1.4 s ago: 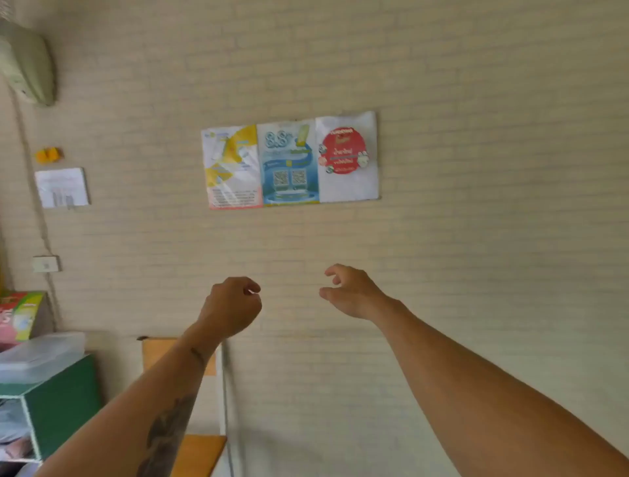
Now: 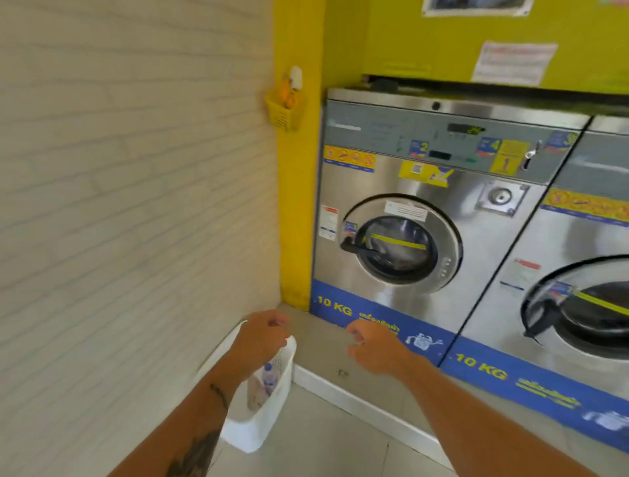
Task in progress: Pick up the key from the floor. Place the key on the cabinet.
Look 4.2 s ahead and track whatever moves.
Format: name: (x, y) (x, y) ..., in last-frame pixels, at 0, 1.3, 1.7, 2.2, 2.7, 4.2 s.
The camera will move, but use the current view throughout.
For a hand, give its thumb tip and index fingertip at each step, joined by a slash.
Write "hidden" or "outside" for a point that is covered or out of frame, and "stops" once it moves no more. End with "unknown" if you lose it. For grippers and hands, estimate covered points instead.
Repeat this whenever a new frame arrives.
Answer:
small metal keys on a ring: (343, 373) (343, 373) (346, 373) (342, 356) (333, 301) hidden
left hand: (284, 332)/(290, 325) (345, 370)/(348, 363) (342, 373)/(345, 371) (337, 357)/(339, 357) (332, 300)/(333, 305) unknown
right hand: (352, 350)/(348, 333) (365, 372)/(364, 360) (365, 379)/(363, 363) (363, 360)/(361, 352) (361, 303)/(358, 296) unknown

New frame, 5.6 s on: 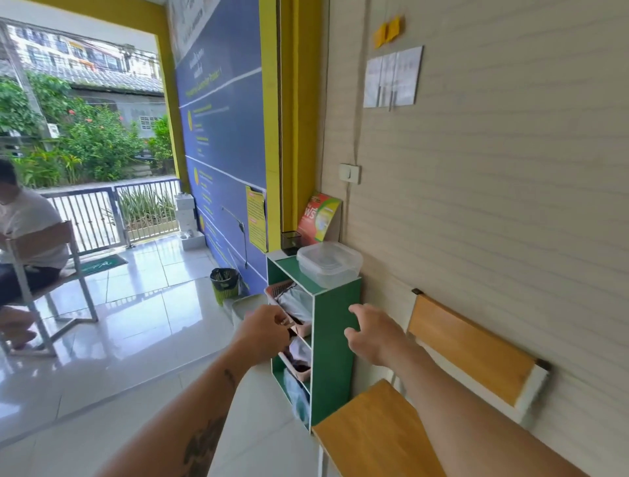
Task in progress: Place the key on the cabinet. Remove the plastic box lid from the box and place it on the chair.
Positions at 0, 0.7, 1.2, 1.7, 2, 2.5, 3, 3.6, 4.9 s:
small metal keys on a ring: (286, 322) (274, 251) (280, 246) (290, 254) (297, 261) stops
left hand: (276, 332)/(285, 332) (269, 249)/(275, 252) (273, 246)/(279, 248) (287, 252)/(290, 252) (294, 255)/(296, 256) (290, 255)/(296, 256) (294, 256)/(300, 255) (296, 258)/(300, 255) (297, 260)/(302, 255)
right hand: (349, 327)/(353, 304) (302, 255)/(309, 249) (295, 245)/(305, 242) (298, 254)/(306, 248) (300, 254)/(307, 248) (299, 256)/(307, 248) (299, 261)/(309, 252) (296, 257)/(308, 249) (300, 252)/(307, 247)

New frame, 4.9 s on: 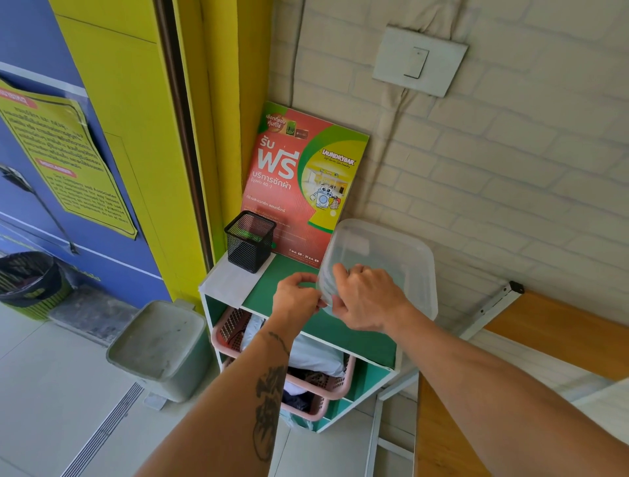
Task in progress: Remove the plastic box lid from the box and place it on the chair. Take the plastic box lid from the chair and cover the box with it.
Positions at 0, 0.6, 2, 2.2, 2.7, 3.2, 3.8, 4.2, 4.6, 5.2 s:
clear plastic box lid: (379, 269) (380, 270) (385, 262) (402, 266) (518, 359) (519, 442) (478, 446) (492, 450) (485, 446) (485, 446)
left hand: (315, 300)/(320, 284) (314, 297)/(319, 284) (360, 261)/(342, 232) (375, 264)/(360, 235) (494, 346)/(485, 311) (506, 439)/(498, 407) (470, 449)/(462, 423) (482, 444)/(472, 428) (518, 408)/(517, 395) (417, 316)/(434, 310)
right hand: (337, 293)/(345, 276) (340, 297)/(350, 278) (425, 270)/(444, 251) (449, 282)/(468, 261) (578, 395)/(600, 371) (568, 476)/(582, 453) (510, 472)/(523, 452) (526, 471)/(533, 450) (574, 439)/(564, 412) (471, 332)/(479, 306)

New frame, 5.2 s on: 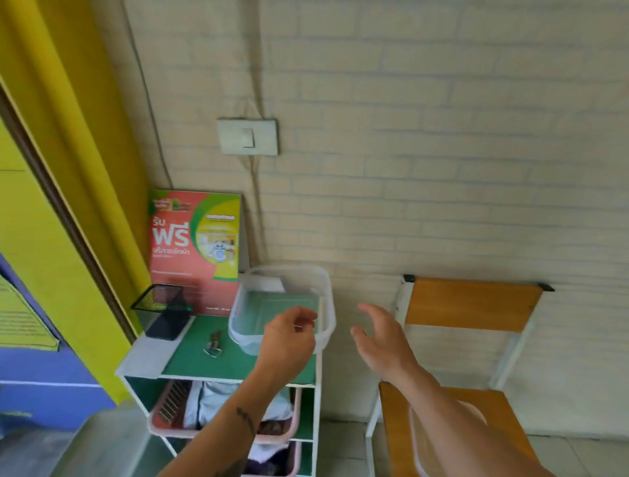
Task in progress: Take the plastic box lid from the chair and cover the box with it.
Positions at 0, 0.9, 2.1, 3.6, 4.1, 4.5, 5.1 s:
small metal keys on a ring: (213, 344) hidden (276, 296) (280, 324) stops
left hand: (298, 325)/(312, 316) (220, 348)/(220, 326) (265, 298)/(282, 289) (354, 328)/(375, 325) (436, 402)/(442, 391) (435, 441)/(424, 418) (435, 450)/(429, 426)
right hand: (350, 324)/(357, 302) (322, 299)/(326, 283) (321, 314)/(322, 279) (417, 350)/(421, 328) (494, 426)/(488, 403) (489, 453)/(487, 431) (476, 457)/(483, 443)

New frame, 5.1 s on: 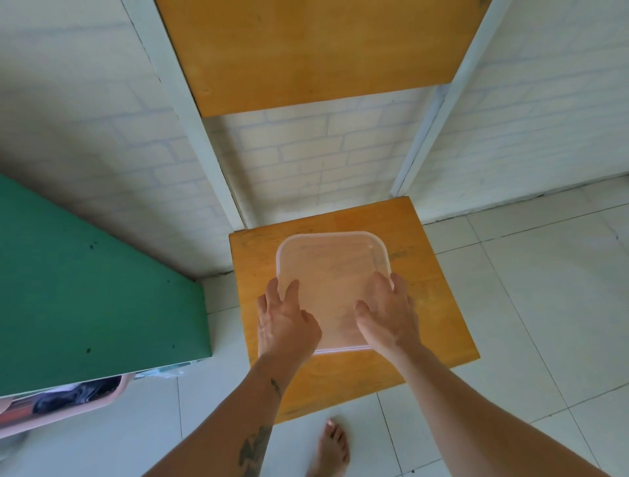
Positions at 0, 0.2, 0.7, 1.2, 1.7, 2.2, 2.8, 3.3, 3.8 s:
clear plastic box lid: (333, 290) (333, 291) (325, 221) hidden hidden hidden hidden hidden outside
left hand: (302, 313)/(296, 280) (297, 308)/(289, 270) (173, 254)/(163, 164) unknown
right hand: (359, 303)/(372, 279) (366, 300)/(381, 276) (416, 238)/(427, 175) unknown

